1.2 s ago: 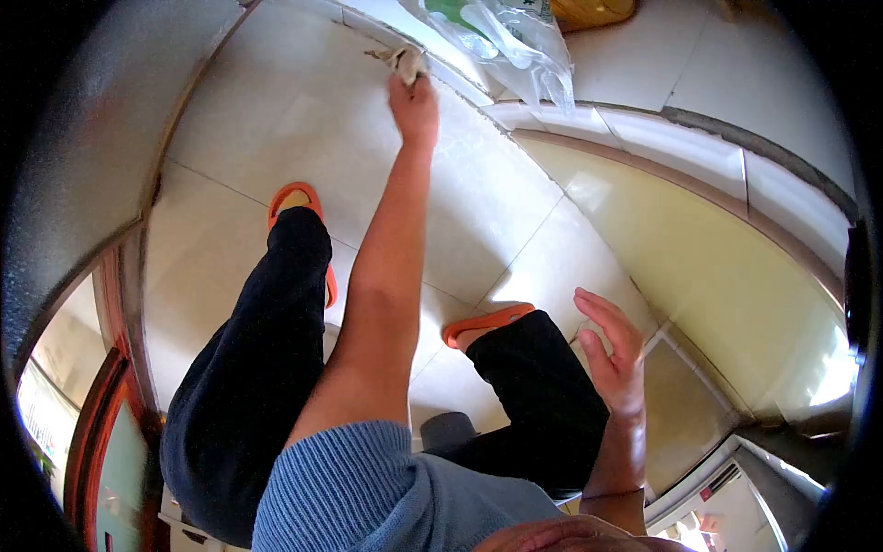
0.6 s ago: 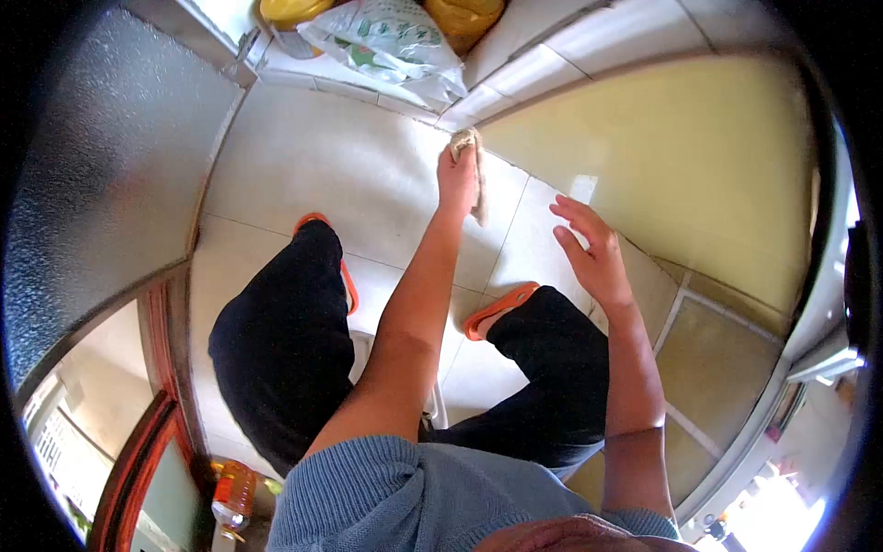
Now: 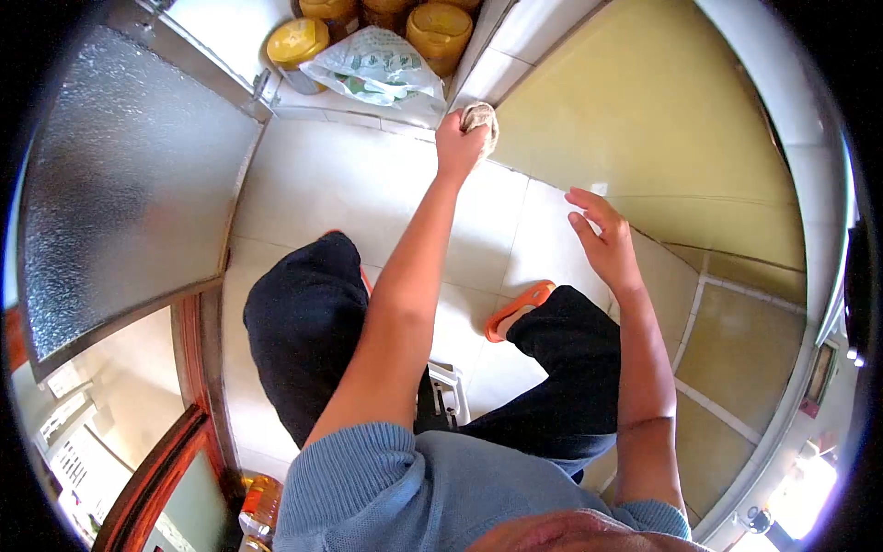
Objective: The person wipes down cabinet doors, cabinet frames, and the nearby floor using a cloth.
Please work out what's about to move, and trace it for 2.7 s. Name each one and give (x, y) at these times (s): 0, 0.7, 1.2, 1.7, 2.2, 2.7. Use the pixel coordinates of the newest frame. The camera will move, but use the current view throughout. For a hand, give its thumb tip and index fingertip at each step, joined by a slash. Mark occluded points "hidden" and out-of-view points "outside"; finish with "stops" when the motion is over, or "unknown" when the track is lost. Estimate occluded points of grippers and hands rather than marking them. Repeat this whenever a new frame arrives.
beige cleaning cloth: (480, 127) (481, 145) (567, 59) (619, 201) (681, 347) (719, 423)
left hand: (486, 124)/(477, 116) (479, 123)/(484, 107) (567, 65)/(562, 27) (617, 171)/(619, 157) (684, 333)/(688, 319) (734, 380)/(745, 374)
right hand: (574, 218)/(573, 200) (617, 285)/(621, 266) (635, 293)/(639, 273) (654, 288)/(655, 258) (691, 359)/(675, 343) (727, 439)/(729, 428)

